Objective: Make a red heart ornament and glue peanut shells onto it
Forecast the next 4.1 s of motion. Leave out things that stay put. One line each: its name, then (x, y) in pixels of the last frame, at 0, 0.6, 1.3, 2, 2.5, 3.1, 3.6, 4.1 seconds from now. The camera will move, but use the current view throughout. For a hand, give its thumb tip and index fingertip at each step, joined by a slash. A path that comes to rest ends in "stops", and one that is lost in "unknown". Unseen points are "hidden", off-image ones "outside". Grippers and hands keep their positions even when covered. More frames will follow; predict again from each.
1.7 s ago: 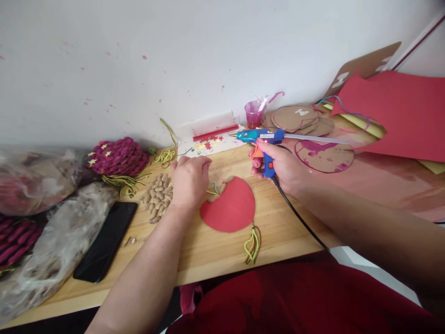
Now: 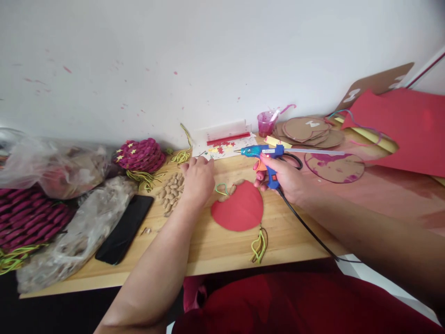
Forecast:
left hand: (205, 171)/(213, 168) (219, 176)/(233, 176) (201, 163)/(200, 165) (195, 165)/(190, 173) (188, 165)/(182, 176) (211, 199)/(209, 189) (216, 220)/(223, 193) (222, 223)/(225, 193)

